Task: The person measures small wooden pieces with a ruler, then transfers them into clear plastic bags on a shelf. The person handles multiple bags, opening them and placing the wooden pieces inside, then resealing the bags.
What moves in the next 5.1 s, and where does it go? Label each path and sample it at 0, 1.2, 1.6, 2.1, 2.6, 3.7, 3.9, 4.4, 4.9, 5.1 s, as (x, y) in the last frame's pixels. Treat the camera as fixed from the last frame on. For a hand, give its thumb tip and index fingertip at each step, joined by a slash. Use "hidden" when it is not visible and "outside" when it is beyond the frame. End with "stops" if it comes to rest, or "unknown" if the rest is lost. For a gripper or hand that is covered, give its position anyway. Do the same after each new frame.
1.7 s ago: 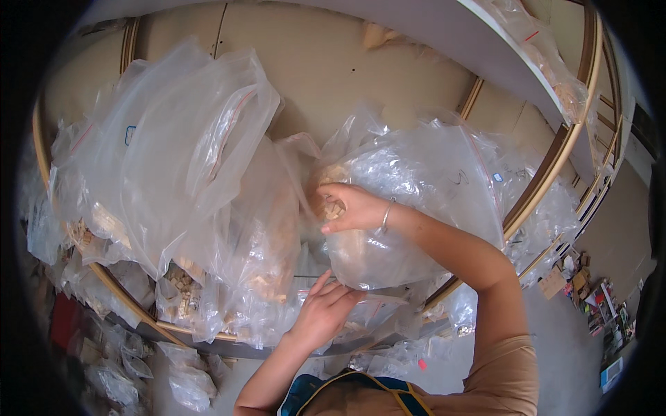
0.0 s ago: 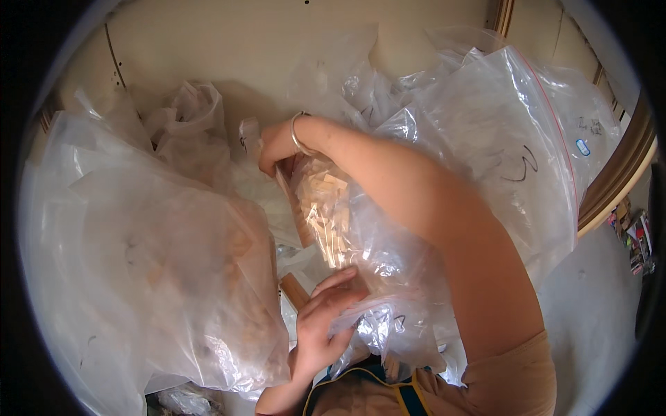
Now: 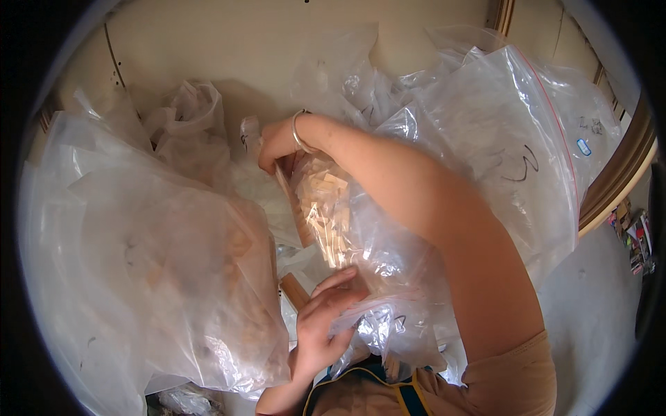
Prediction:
bunch of small empty zip bags: (393, 324) outside outside outside outside (397, 409) (388, 406) (342, 399) (321, 394) (327, 392)
small bag of wooden sticks marked 9.5: hidden hidden hidden (329, 215) (327, 292) (346, 368) (345, 383) (349, 185) (320, 211) (308, 256)
left hand: (351, 316)/(361, 294) outside outside outside outside (384, 405)/(369, 388) (374, 405)/(361, 388) (333, 409)/(319, 394) (316, 407)/(300, 395) (317, 408)/(301, 397)
right hand: (267, 175)/(272, 172) (343, 286)/(339, 288) (314, 297)/(310, 282) (328, 213)/(331, 208) (331, 262)/(319, 269) (379, 355)/(341, 372) (370, 411)/(344, 392) (404, 184)/(390, 165) (336, 171)/(346, 153) (341, 280)/(341, 210)

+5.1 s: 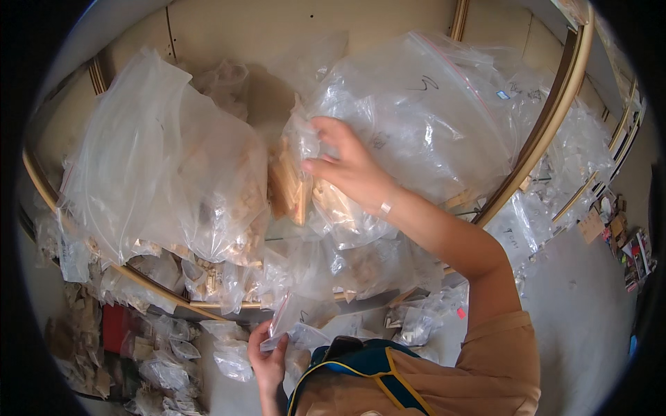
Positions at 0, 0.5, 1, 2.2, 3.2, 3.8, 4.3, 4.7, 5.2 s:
bunch of small empty zip bags: (297, 320) (310, 316) (305, 328) (387, 353) (355, 267) (351, 268) (349, 271) (373, 256) (374, 248)
large bag of wooden pieces marked 5cm: (411, 135) (411, 135) (361, 145) (414, 130) (394, 138) (390, 131) (406, 153) (396, 107) (396, 107)
left hand: (285, 337)/(272, 322) (294, 337)/(285, 318) (287, 350)/(271, 328) (365, 346)/(384, 312) (329, 245)/(306, 184) (325, 251)/(293, 196) (337, 265)/(321, 190) (367, 225)/(374, 179) (362, 231)/(372, 188)
right hand: (311, 160)/(316, 125) (467, 196)/(462, 201) (398, 72)/(386, 76) (429, 343)/(417, 336) (425, 72)/(427, 58) (432, 29)/(427, 26) (475, 117)/(466, 119) (406, 69)/(406, 65) (364, 81)/(372, 81)

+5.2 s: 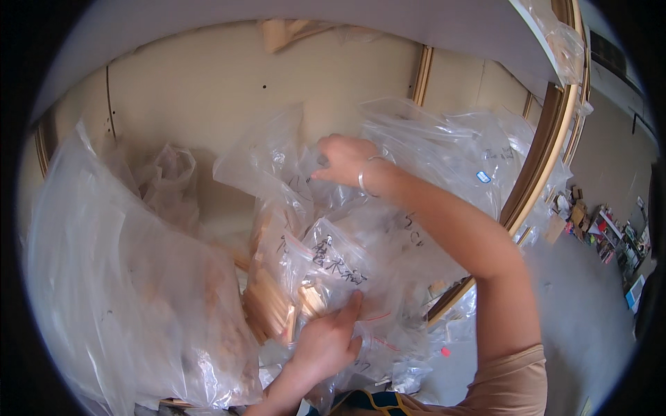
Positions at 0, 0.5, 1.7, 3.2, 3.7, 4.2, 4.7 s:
bag of wooden pieces marked 8cm: (328, 187) (333, 169) (337, 180) (317, 218) (329, 221) stops
bag of wooden pieces with crossed-out labels: hidden hidden hidden hidden hidden (323, 192) (359, 228)
left hand: (352, 338)/(355, 293) (349, 340)/(353, 293) (349, 341)/(354, 295) (348, 338)/(352, 295) (346, 336)/(353, 294) (348, 334)/(354, 293) (349, 337)/(349, 322)
right hand: (326, 166)/(334, 164) (357, 146)/(354, 140) (359, 163)/(354, 141) (354, 235)/(336, 213) (317, 155)/(325, 143) (365, 206)/(361, 200) (375, 319)/(365, 309)

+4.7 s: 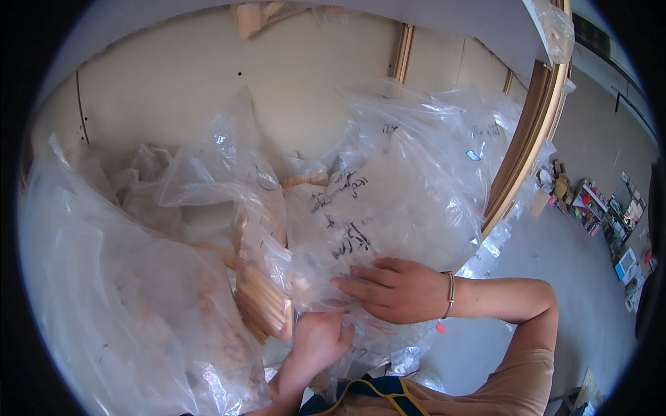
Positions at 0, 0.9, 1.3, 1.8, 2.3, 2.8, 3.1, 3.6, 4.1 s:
bunch of small empty zip bags: (364, 343) (372, 335) (373, 331) (372, 341) (355, 339) (354, 343) (355, 343) (358, 343) (360, 339)
bag of wooden pieces with crossed-out labels: (349, 213) (339, 111) (350, 116) (405, 183) (407, 186) (405, 196) (406, 194) (403, 203) (395, 205)
left hand: (348, 325)/(347, 310) (352, 322)/(353, 280) (354, 321)/(355, 280) (350, 322)/(351, 282) (340, 319)/(344, 279) (337, 319)/(343, 279) (337, 318)/(343, 279) (341, 318)/(346, 282) (345, 322)/(345, 297)
right hand: (374, 305)/(363, 296) (369, 22)/(352, 23) (427, 16)/(413, 11) (522, 203)/(522, 209) (511, 241)/(501, 238) (534, 223)/(524, 214) (508, 233)/(501, 208) (512, 239)/(512, 242) (492, 221)/(495, 204)

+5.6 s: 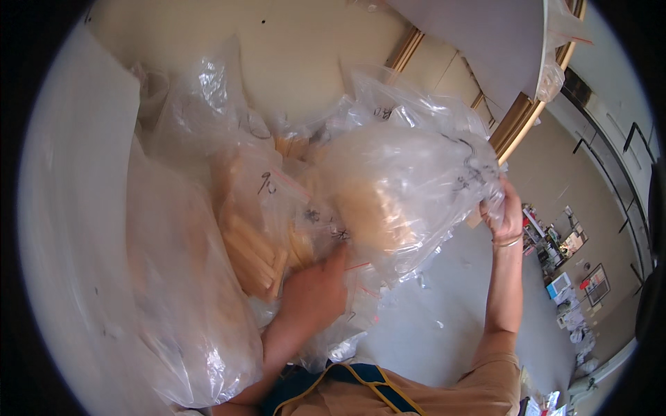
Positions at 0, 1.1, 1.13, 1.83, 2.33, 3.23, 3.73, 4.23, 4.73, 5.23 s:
bunch of small empty zip bags: (352, 307) (355, 301) (355, 300) (355, 298) (351, 298) (353, 298) (376, 325) (321, 391) (335, 355) (339, 341)
bag of wooden pieces with crossed-out labels: (401, 187) (320, 108) (323, 109) (333, 117) (333, 117) (333, 117) (333, 117) (333, 117) hidden hidden
bag of wooden sticks marked 10: (213, 109) (213, 109) (213, 109) (208, 118) (262, 114) (290, 109) (290, 109) (290, 109) hidden hidden
clear bag of short wooden blocks: hidden hidden hidden hidden hidden hidden (183, 270) (141, 243) (226, 122) (287, 116)
left hand: (338, 287)/(340, 246) (327, 304)/(334, 252) (326, 305)/(334, 253) (331, 301)/(337, 249) (331, 300)/(335, 249) (330, 298)/(337, 244) (360, 316)/(360, 284) (288, 398)/(239, 385) (285, 343)/(219, 319) (309, 335)/(261, 289)
right hand: (502, 172)/(488, 164) (370, 57)/(368, 47) (370, 59)/(368, 47) (232, 126)/(236, 123) (295, 38)/(294, 35) (265, 235)/(260, 220) (161, 208)/(143, 141) (159, 107)/(143, 106) (347, 118)/(336, 114) (192, 194)/(146, 182)

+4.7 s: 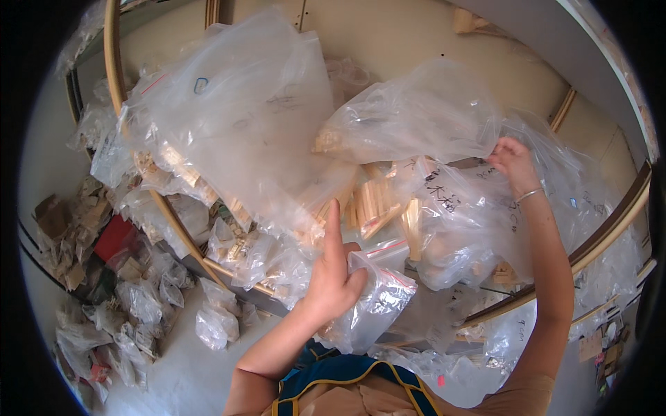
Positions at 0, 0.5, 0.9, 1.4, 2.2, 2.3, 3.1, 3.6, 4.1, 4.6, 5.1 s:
bunch of small empty zip bags: (375, 300) (388, 304) (328, 299) (329, 287) (342, 287) (354, 286) (363, 287) (366, 292) (369, 263) (368, 267) (381, 265)
clear bag of short wooden blocks: (406, 120) (427, 111) (413, 162) (409, 145) hidden hidden hidden hidden hidden hidden hidden
large clear bag of wooden strips: (281, 146) (281, 146) (281, 146) (281, 146) (420, 169) (428, 172) (428, 171) hidden hidden hidden hidden
large bag of wood with blue sticker: (224, 120) (224, 120) (224, 120) (224, 120) (224, 120) (224, 120) (239, 165) (389, 148) (429, 179) (390, 188) (390, 188)
left hand: (353, 266)/(328, 201) (373, 284)/(368, 223) (304, 282)/(266, 231) (304, 263)/(270, 212) (332, 257)/(311, 195) (350, 257)/(351, 192) (367, 253)/(368, 195) (357, 274)/(348, 204) (365, 233)/(376, 201) (368, 235)/(380, 201) (373, 240)/(381, 200)
right hand: (494, 147)/(487, 142) (358, 132)/(335, 112) (441, 184)/(434, 184) (415, 182)/(394, 158) (501, 149)/(493, 134) (520, 165)/(509, 164) (242, 109)/(209, 102) (431, 97)/(436, 103) (510, 172)/(490, 168) (220, 92)/(192, 91) (243, 128)/(218, 130)

